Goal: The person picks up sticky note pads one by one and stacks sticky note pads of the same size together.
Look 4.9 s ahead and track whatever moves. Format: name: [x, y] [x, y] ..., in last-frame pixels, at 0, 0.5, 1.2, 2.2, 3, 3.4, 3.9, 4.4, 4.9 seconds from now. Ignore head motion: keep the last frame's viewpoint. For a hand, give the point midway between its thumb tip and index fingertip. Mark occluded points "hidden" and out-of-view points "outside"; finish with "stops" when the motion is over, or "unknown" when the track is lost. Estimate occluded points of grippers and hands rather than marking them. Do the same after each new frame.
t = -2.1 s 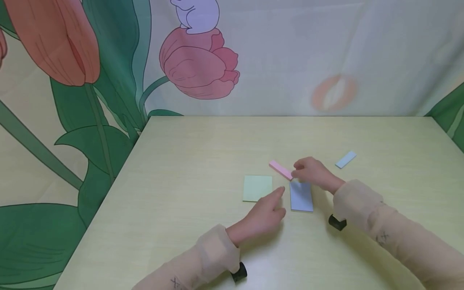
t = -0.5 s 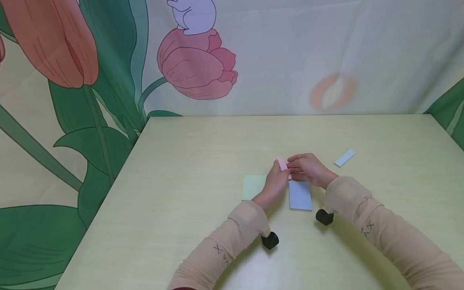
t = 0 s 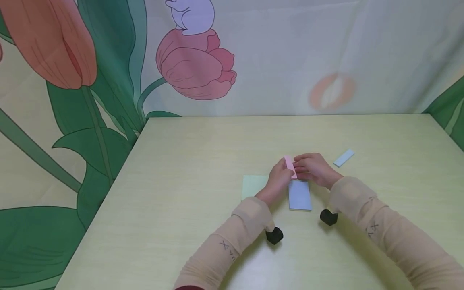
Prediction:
narrow pink sticky note pad: [291, 168] [298, 167] [307, 169] [315, 171] [322, 177] [324, 183] [325, 188] [326, 191] [327, 194]
left hand: [277, 162] [283, 162] [290, 167] [298, 172] [305, 181] [307, 186] [307, 189] [308, 192] [307, 194]
right hand: [283, 160] [289, 160] [300, 164] [303, 170] [310, 175] [311, 179] [312, 183] [313, 185] [314, 188]

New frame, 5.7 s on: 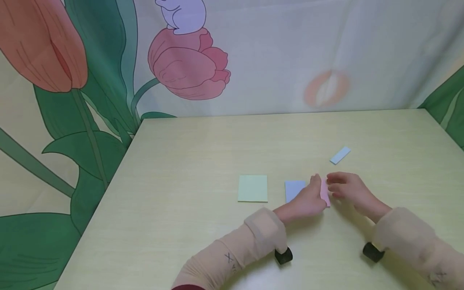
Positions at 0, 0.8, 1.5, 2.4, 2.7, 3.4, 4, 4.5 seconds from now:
right hand: [312, 177] [316, 178] [315, 177] [317, 173] [320, 167] [328, 157] [332, 151] [328, 149]

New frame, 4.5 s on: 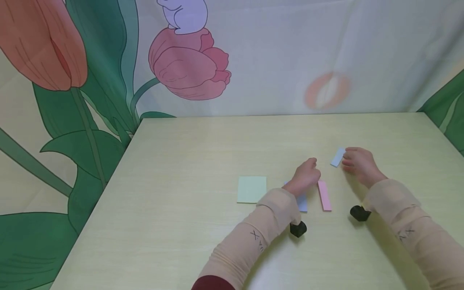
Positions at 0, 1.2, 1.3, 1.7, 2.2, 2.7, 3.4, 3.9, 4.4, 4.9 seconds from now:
narrow light blue sticky note pad: [339, 157] [335, 156] [335, 156] [332, 155] [330, 155] [331, 159] [330, 171] [332, 182] [330, 192] [329, 193]
left hand: [301, 164] [301, 165] [301, 165] [301, 166] [301, 166] [301, 167] [298, 167] [298, 172] [303, 183] [311, 192]
right hand: [328, 151] [319, 162] [319, 163] [321, 165] [321, 165] [322, 169] [323, 180] [325, 192] [321, 200] [320, 202]

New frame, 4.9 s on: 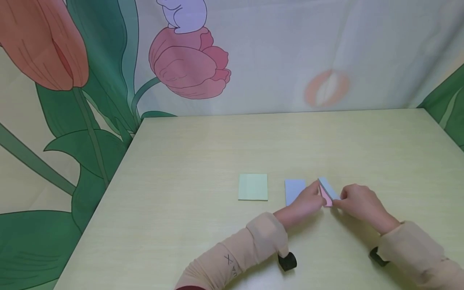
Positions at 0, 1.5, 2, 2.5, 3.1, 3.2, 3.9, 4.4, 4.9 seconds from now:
right hand: [320, 198] [317, 193] [316, 193] [317, 174] stops

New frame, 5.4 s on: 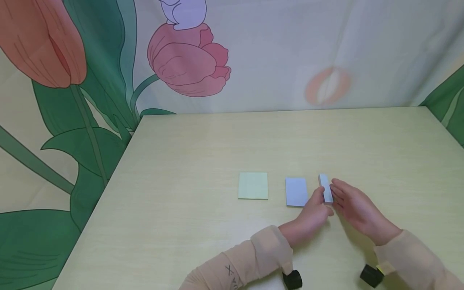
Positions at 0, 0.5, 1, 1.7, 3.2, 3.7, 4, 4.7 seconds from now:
left hand: [312, 193] [313, 191] [312, 192] [313, 194] [295, 195] [274, 178] stops

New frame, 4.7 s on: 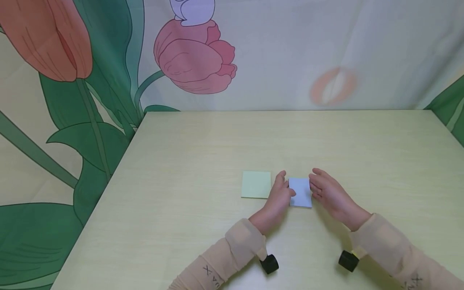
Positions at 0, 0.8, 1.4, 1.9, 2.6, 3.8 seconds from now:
left hand: [278, 177] [282, 186] [282, 188] [283, 189] [279, 193] [274, 202]
right hand: [299, 169] [300, 176] [301, 179] unknown

